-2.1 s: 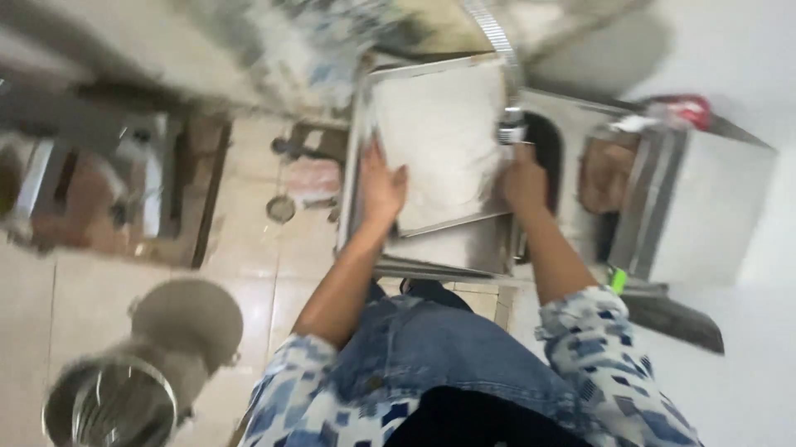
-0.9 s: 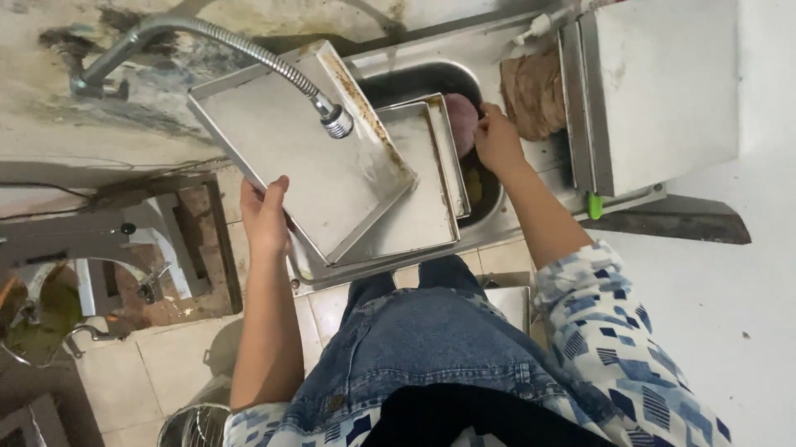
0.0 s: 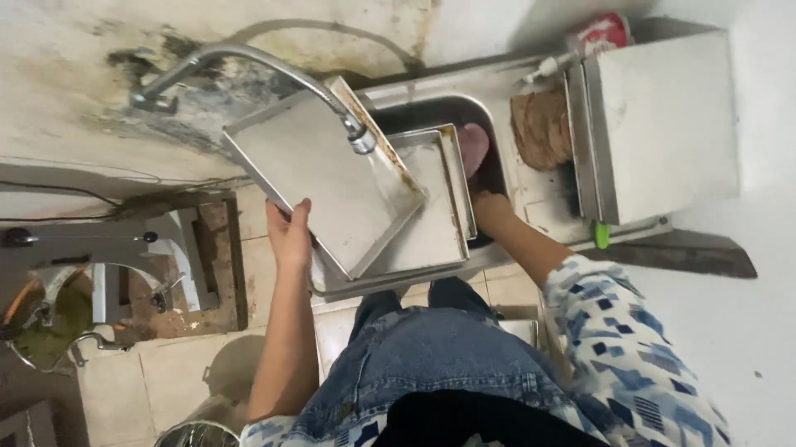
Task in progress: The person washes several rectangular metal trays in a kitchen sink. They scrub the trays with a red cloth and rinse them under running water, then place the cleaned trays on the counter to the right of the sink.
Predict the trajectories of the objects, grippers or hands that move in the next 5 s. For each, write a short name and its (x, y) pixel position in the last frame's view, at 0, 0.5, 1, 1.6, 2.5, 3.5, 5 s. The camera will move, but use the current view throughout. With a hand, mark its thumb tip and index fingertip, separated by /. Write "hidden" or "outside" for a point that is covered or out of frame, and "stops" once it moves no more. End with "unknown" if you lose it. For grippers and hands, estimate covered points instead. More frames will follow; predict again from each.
rectangular metal tray: (326, 176) (317, 186) (328, 187) (321, 183) (337, 146) (378, 136) (396, 142)
yellow-green sponge: hidden hidden (415, 167) (396, 168) (378, 220) (384, 197) (420, 148)
left hand: (310, 196)/(280, 187) (297, 211)/(255, 198) (308, 210)/(259, 189) (315, 214)/(266, 193) (360, 234)/(336, 220) (339, 214)/(313, 196) (343, 214)/(327, 199)
right hand: (480, 209)/(482, 211) (483, 207)/(484, 205) (421, 177)/(420, 158) (391, 177)/(398, 164) (370, 204)/(383, 199) (386, 203)/(385, 201) (407, 160)/(417, 160)

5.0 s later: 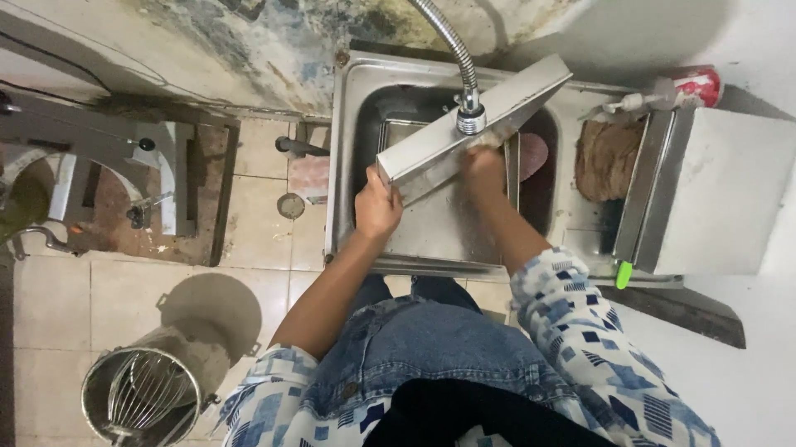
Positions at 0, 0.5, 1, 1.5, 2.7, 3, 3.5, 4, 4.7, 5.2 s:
rectangular metal tray: (470, 134) (465, 121) (453, 113) (465, 118) (416, 135) (419, 126) (400, 141) (404, 137) (429, 125) (455, 117)
yellow-green sponge: (479, 145) (452, 172) hidden hidden (426, 195) (408, 186) (414, 178) (415, 180) (437, 170) hidden
left hand: (391, 190)/(379, 169) (389, 186)/(376, 163) (389, 185)/(372, 160) (389, 185)/(376, 162) (371, 150)/(353, 124) (410, 159)/(355, 92) (376, 223)/(344, 188) (393, 257)/(355, 195) (373, 192)/(360, 191) (400, 174)/(386, 143)
right hand: (462, 153)/(470, 155) (454, 183)/(456, 166) (404, 199)/(405, 197) (408, 198)/(410, 195) (430, 195)/(429, 192) (409, 192)/(407, 183) (412, 185)/(415, 178) (414, 185)/(415, 186) (435, 172)/(438, 170) (392, 214)/(392, 205)

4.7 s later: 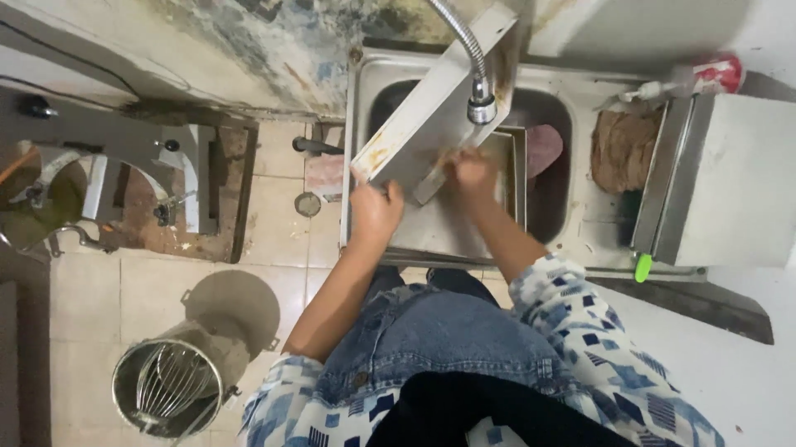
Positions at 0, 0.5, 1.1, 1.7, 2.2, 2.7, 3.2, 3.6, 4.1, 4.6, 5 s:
rectangular metal tray: (442, 114) (467, 105) (473, 103) (467, 113) (472, 98) (479, 104) (482, 99) (483, 110) (479, 106) (478, 110) (480, 114)
yellow-green sponge: (450, 161) hidden hidden (473, 158) (416, 187) (421, 205) (439, 182) (454, 163) (476, 152) (460, 158) (516, 134)
left hand: (386, 181)/(374, 181) (413, 164)/(399, 132) (416, 154)/(401, 126) (411, 200)/(397, 174) (417, 150)/(411, 101) (427, 189)/(402, 145) (406, 161)/(391, 141) (409, 164)/(390, 143) stops
right hand: (448, 164)/(451, 162) (406, 206)/(405, 198) (415, 191)/(420, 190) (472, 166)/(479, 155) (419, 190)/(415, 181) (418, 184)/(414, 182) (416, 195)/(413, 183) (455, 179)/(452, 174) (476, 174)/(475, 170) (463, 172)/(456, 165) (515, 154)/(517, 145)

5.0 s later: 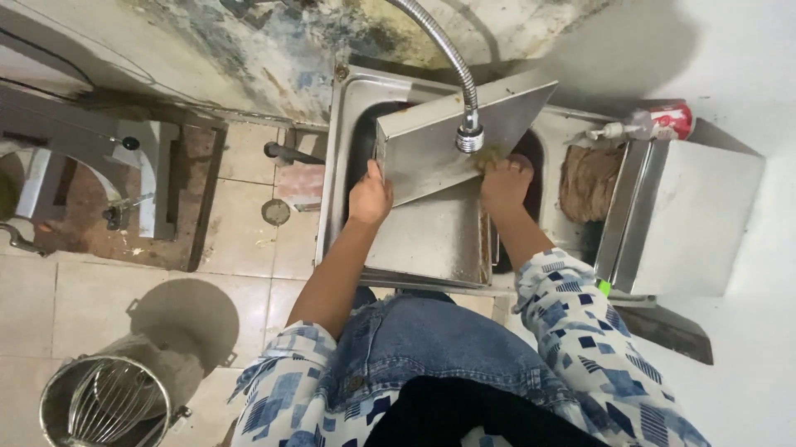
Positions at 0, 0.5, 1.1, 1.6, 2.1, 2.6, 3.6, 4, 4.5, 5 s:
rectangular metal tray: (458, 139) (455, 134) (462, 140) (460, 134) (468, 133) (475, 161) (492, 182) (487, 183) (483, 179) (483, 198)
yellow-green sponge: (490, 160) (457, 171) (430, 184) (390, 197) (416, 185) (432, 188) (474, 197) (502, 189) (534, 185) (571, 181)
left hand: (386, 182)/(372, 164) (383, 182)/(370, 165) (389, 182)/(372, 160) (390, 178)/(374, 163) (392, 192)/(382, 176) (430, 232)/(424, 204) (418, 174)/(423, 204) (410, 158)/(417, 194) (409, 155)/(405, 191) (390, 174)/(391, 203)
right hand: (489, 179)/(490, 170) (457, 193)/(456, 183) (430, 200)/(432, 195) (384, 209)/(385, 206) (422, 189)/(418, 177) (416, 190)/(429, 186) (475, 199)/(470, 167) (498, 187)/(501, 166) (547, 164)/(547, 148) (581, 157)/(562, 163)

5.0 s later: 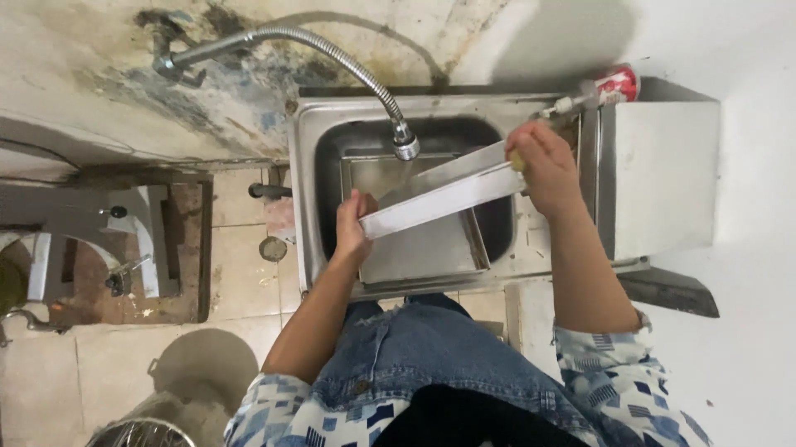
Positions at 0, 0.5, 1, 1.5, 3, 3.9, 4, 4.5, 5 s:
rectangular metal tray: (443, 194) (445, 181) (457, 181) (453, 177) (468, 194) (445, 186) (445, 176) (440, 173) (444, 164)
yellow-green sponge: (516, 160) (397, 196) hidden hidden (584, 171) hidden hidden hidden hidden
left hand: (355, 189)/(362, 216) (376, 175)/(376, 207) (369, 167)/(374, 202) (369, 161)/(372, 198) (351, 186)/(366, 218) (356, 185)/(374, 215) (359, 179)/(373, 210) (357, 171)/(363, 201) (366, 166)/(370, 198)
right hand: (519, 135)/(505, 145) (401, 172)/(405, 173) (407, 188)/(405, 176) (415, 198)/(409, 196) (582, 151)/(564, 143) (437, 177)/(437, 151) (481, 152)/(487, 121) (496, 136)/(519, 101) (421, 158)/(455, 119)

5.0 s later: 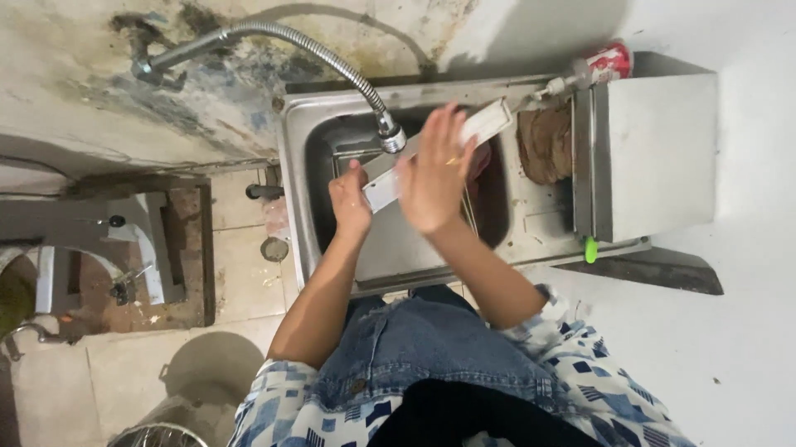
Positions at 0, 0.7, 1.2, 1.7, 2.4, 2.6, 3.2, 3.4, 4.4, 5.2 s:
rectangular metal tray: (433, 155) (440, 188) (463, 131) (441, 154) (427, 156) (422, 154) (423, 168) (418, 167) (389, 161) (308, 151)
yellow-green sponge: hidden (534, 195) (563, 174) (536, 173) (526, 119) (447, 127) (375, 112) (338, 132) (410, 207) (409, 179)
left hand: (354, 162)/(360, 194) (442, 265)/(415, 268) (422, 241)/(423, 218) (401, 189)/(377, 167) (338, 172)/(343, 175) (337, 184)/(328, 187) (343, 206)/(338, 194) (338, 206)/(332, 202) (321, 196)/(314, 196) (238, 230)/(226, 213)
right hand: (408, 151)/(440, 109) (520, 164)/(513, 153) (555, 197)/(544, 142) (522, 181)/(514, 148) (527, 126)/(524, 112) (449, 134)/(455, 106) (371, 104)/(380, 96) (334, 140)/(331, 136) (411, 212)/(403, 204) (421, 174)/(418, 163)

